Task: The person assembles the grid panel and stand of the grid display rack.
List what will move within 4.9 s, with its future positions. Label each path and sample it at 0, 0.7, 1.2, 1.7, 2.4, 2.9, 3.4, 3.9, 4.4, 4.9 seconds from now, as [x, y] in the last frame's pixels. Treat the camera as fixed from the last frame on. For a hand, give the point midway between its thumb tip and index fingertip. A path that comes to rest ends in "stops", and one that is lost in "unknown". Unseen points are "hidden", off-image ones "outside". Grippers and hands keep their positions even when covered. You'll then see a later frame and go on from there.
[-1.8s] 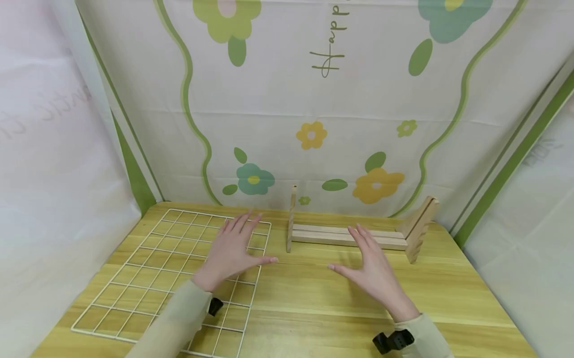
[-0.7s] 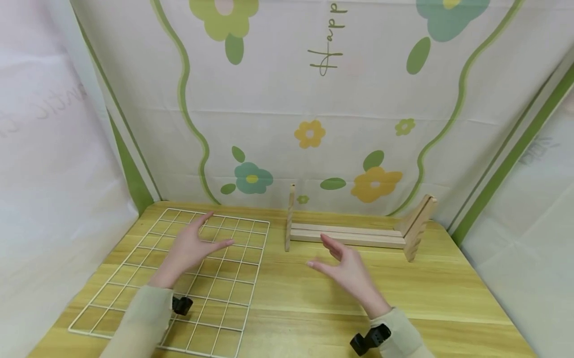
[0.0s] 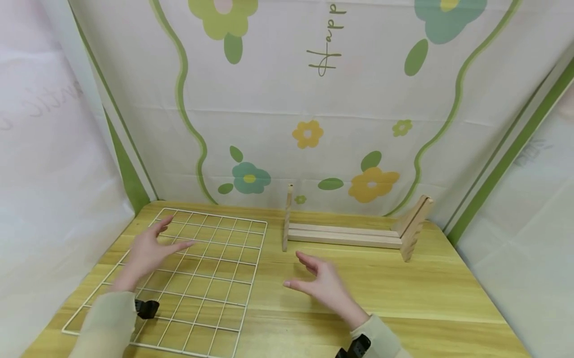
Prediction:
white wire grid panel: [186, 267] [186, 267] [186, 267] [186, 267] [187, 268] [187, 267] [186, 264] [191, 258] [196, 246] [198, 237]
left hand: [178, 230] [145, 238] [141, 243] [135, 246] [135, 245] [137, 244] [139, 244] [138, 240] [135, 227] [133, 215]
right hand: [291, 269] [272, 281] [257, 285] [254, 285] [260, 281] [254, 282] [252, 277] [254, 271] [258, 262] [262, 253]

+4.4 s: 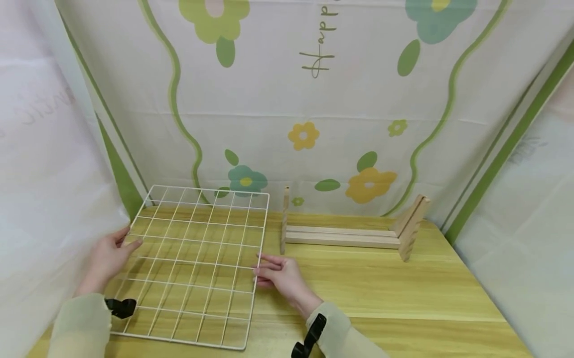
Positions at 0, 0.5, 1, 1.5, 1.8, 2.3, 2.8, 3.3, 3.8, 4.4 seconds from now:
white wire grid panel: [192, 251] [194, 242] [193, 230] [189, 222] [187, 219] [191, 217] [191, 215] [193, 216] [191, 216] [183, 219]
left hand: [131, 233] [129, 220] [121, 212] [113, 206] [110, 204] [109, 207] [107, 204] [131, 198] [147, 191] [142, 195]
right hand: [255, 265] [259, 256] [261, 248] [263, 242] [264, 238] [266, 236] [267, 236] [267, 236] [267, 236] [263, 241]

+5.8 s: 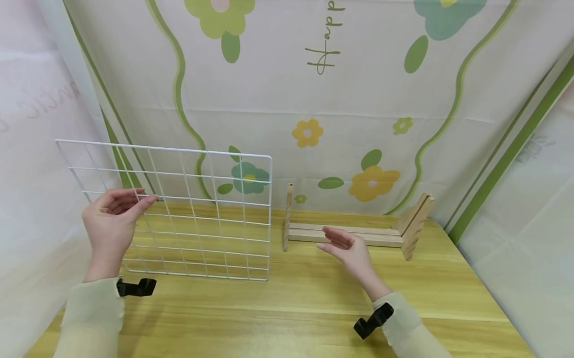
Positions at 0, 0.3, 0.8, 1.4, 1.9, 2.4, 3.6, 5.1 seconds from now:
white wire grid panel: [184, 219] [183, 219] [184, 217] [185, 217] [184, 218] [184, 218] [183, 218] [175, 226]
left hand: [143, 196] [143, 196] [145, 195] [144, 195] [144, 195] [144, 195] [143, 196] [130, 205]
right hand: [324, 238] [348, 238] [388, 232] [436, 222] [438, 214] [432, 204] [427, 201] [435, 213]

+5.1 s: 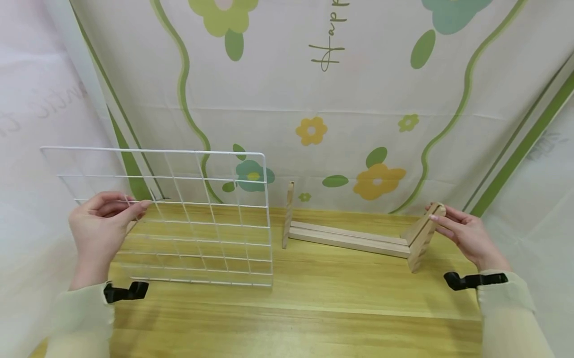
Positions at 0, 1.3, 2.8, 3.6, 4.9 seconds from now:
wooden slotted stand: [350, 240] [337, 248] [300, 260] [296, 265] [296, 265]
left hand: [134, 204] [131, 210] [135, 207] [137, 205] [146, 205]
right hand: [441, 213] [427, 216] [387, 226] [383, 232] [379, 234]

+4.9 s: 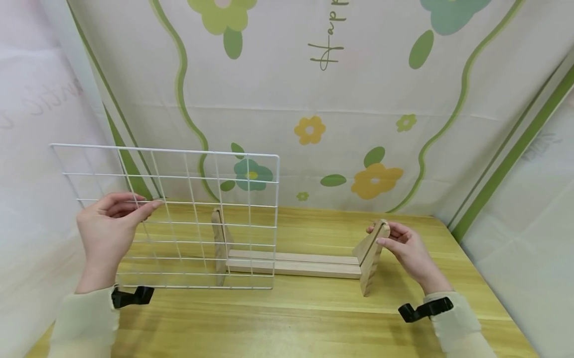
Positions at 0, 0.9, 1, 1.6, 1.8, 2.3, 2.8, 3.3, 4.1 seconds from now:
white wire grid panel: [184, 225] [214, 227] [216, 226] [231, 230] [239, 233] [264, 233] [279, 228] [288, 220] [297, 197]
left hand: [144, 204] [176, 201] [179, 201] [192, 203] [201, 204] [228, 205] [243, 199] [256, 188] [263, 161]

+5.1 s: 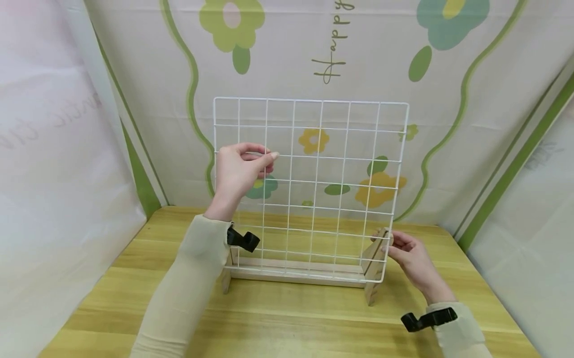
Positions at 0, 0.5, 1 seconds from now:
white wire grid panel: [302, 189] [304, 179] [308, 169]
left hand: [272, 153] [274, 144] [277, 134]

